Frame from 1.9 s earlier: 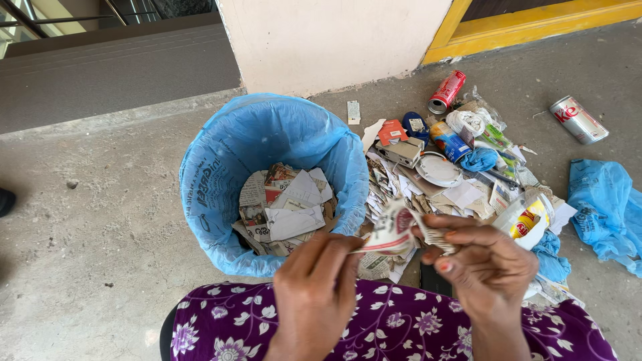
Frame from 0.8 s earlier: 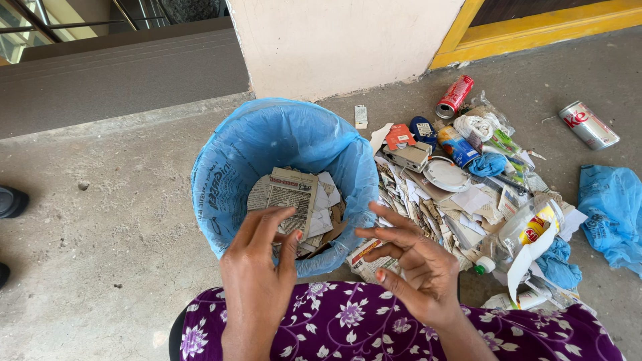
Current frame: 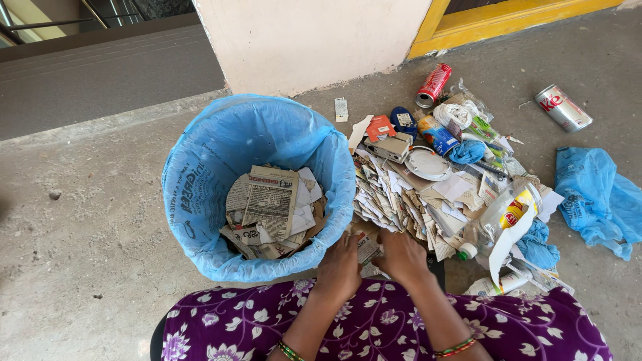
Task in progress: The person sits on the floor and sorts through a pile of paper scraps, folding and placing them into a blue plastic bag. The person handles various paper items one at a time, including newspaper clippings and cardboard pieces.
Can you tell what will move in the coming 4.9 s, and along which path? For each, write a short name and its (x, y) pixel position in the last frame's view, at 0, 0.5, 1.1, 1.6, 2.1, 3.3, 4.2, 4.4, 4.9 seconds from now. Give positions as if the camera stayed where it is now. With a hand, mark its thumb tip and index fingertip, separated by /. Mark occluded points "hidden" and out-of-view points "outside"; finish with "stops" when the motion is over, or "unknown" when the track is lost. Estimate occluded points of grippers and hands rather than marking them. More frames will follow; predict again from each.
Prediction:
newspaper clipping with orange headline: (367, 249) (367, 249) (379, 240) (405, 242) (321, 231) (302, 229) stops
small newspaper clipping with red picture: hidden hidden hidden hidden hidden hidden (368, 259) (372, 254) (382, 245)
left hand: (356, 269)/(354, 233) (350, 260)/(346, 224) (366, 244)/(363, 236) (379, 255)/(374, 258) (284, 237)/(284, 226) (379, 263)/(387, 243) (358, 272)/(350, 242) (358, 264)/(353, 239) (374, 251)/(369, 245)
right hand: (374, 264)/(383, 244) (380, 253)/(382, 247) (400, 228)/(399, 220) (426, 225)/(428, 214) (361, 254)/(359, 237) (397, 245)/(384, 231) (382, 263)/(382, 250) (389, 259)/(383, 245) (401, 244)/(398, 231)

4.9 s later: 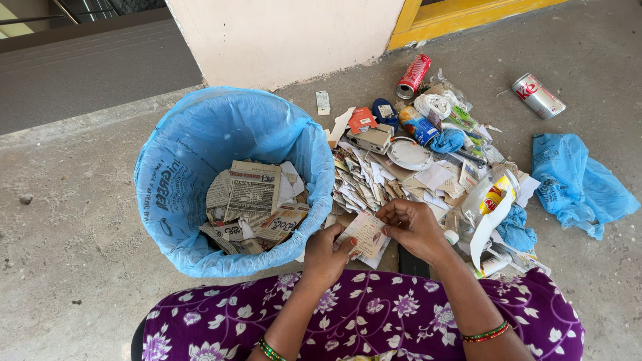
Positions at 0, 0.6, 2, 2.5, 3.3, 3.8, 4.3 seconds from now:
small newspaper clipping with red picture: (365, 235) (375, 235) (260, 191) stops
left hand: (356, 240)/(351, 235) (364, 245)/(357, 243) (247, 229)/(250, 212) (363, 247)/(368, 235) (335, 257)/(329, 225) (339, 252)/(331, 222) (346, 251)/(337, 220)
right hand: (382, 232)/(379, 220) (393, 219)/(395, 208) (359, 220)/(352, 211) (371, 238)/(365, 223) (353, 237)/(337, 221) (367, 225)/(353, 223) (376, 219)/(366, 215)

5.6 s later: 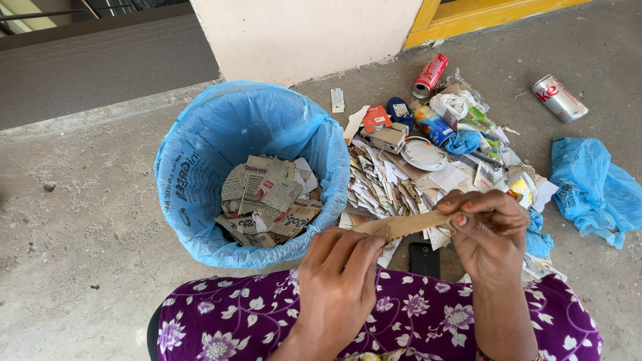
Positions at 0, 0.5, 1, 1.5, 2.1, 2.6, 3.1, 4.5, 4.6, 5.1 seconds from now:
plain brown cardboard piece: (403, 225) (319, 217) (294, 207) (269, 198) stops
newspaper clipping with dense text: hidden hidden hidden hidden (354, 227) (355, 224) (364, 224) (410, 220) (410, 214) (342, 199)
left hand: (376, 250)/(375, 243) (277, 229)/(280, 221) (287, 228)/(284, 211) (369, 245)/(374, 220) (351, 251)/(344, 219) (352, 252)/(345, 220) (359, 245)/(342, 214) (381, 247)/(375, 245) (375, 247)/(374, 244) (296, 229)/(299, 225)
right hand: (463, 218)/(469, 217) (376, 260)/(378, 239) (399, 234)/(400, 199) (384, 227)/(377, 215) (368, 233)/(370, 225) (374, 228)/(374, 229) (386, 232)/(383, 231) (436, 208)/(440, 204) (436, 209)/(441, 201) (371, 218)/(378, 210)

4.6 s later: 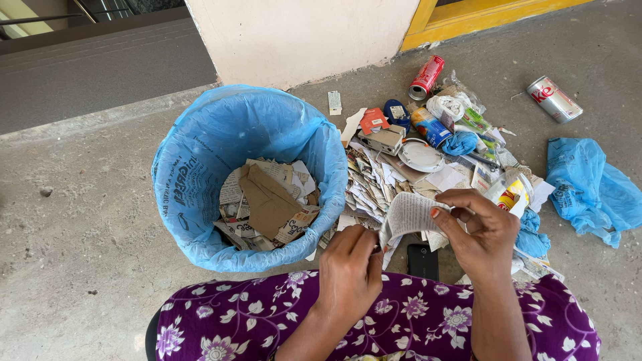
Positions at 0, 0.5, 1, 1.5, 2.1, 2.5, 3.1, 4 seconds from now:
newspaper clipping with dense text: (409, 216) (336, 203) (265, 219) (289, 206) stops
white NO FUSS sock label: hidden (350, 231) hidden hidden (357, 229) (355, 226) (362, 221) (391, 223)
left hand: (374, 248)/(374, 245) (296, 231)/(298, 226) (250, 222)/(228, 198) (376, 259)/(377, 242) (356, 245)/(342, 217) (354, 239)/(341, 218) (354, 241)/(349, 213) (371, 239)/(369, 235)
right hand: (435, 210)/(440, 203) (371, 219)/(377, 211) (322, 215)/(327, 189) (388, 240)/(381, 224) (376, 251)/(371, 234) (363, 249)/(370, 231) (391, 228)/(381, 225) (415, 211)/(416, 206)

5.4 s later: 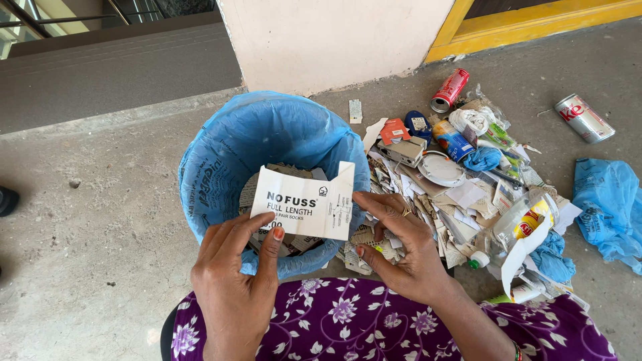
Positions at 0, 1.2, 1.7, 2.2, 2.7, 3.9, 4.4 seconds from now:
white NO FUSS sock label: (304, 203) (287, 179) stops
brown cardboard piece with black print: hidden (365, 244) (361, 235) (382, 233) (402, 236) (334, 236) (304, 218)
left hand: (275, 231)/(267, 220) (372, 255)/(365, 236) (366, 242)/(355, 229) (378, 253)/(354, 228) (395, 253)/(388, 237) (284, 241)/(302, 220) (251, 241)/(265, 205)
right hand: (361, 248)/(357, 198) (390, 265)/(381, 243) (374, 247)/(372, 235) (403, 238)/(396, 233) (432, 222)/(430, 220) (404, 261)/(403, 229) (369, 279)/(362, 225)

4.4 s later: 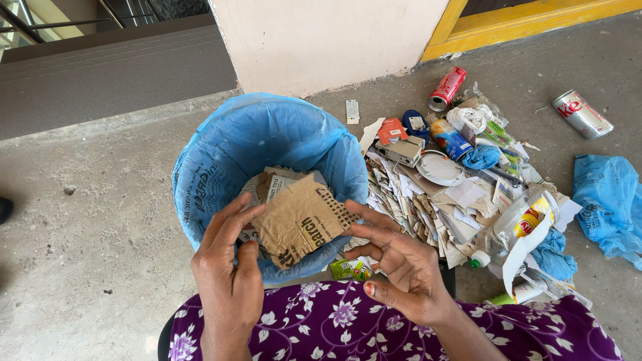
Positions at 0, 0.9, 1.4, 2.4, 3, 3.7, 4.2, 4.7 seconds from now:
brown cardboard piece with black print: (301, 221) (298, 204) stops
creased newspaper scrap: hidden hidden (374, 242) (374, 244) (398, 225) (444, 243) (361, 239) (319, 224)
left hand: (245, 247)/(258, 210) (372, 274)/(398, 252) (372, 251)/(361, 228) (368, 240)/(369, 231) (394, 253)/(381, 233) (402, 270)/(406, 266) (299, 246)/(309, 230) (280, 242)/(281, 220)
right hand: (365, 282)/(357, 228) (430, 242)/(428, 217) (384, 256)/(375, 235) (376, 233)/(376, 229) (415, 221)/(415, 220) (486, 219)/(487, 213) (414, 267)/(416, 245) (380, 279)/(378, 225)

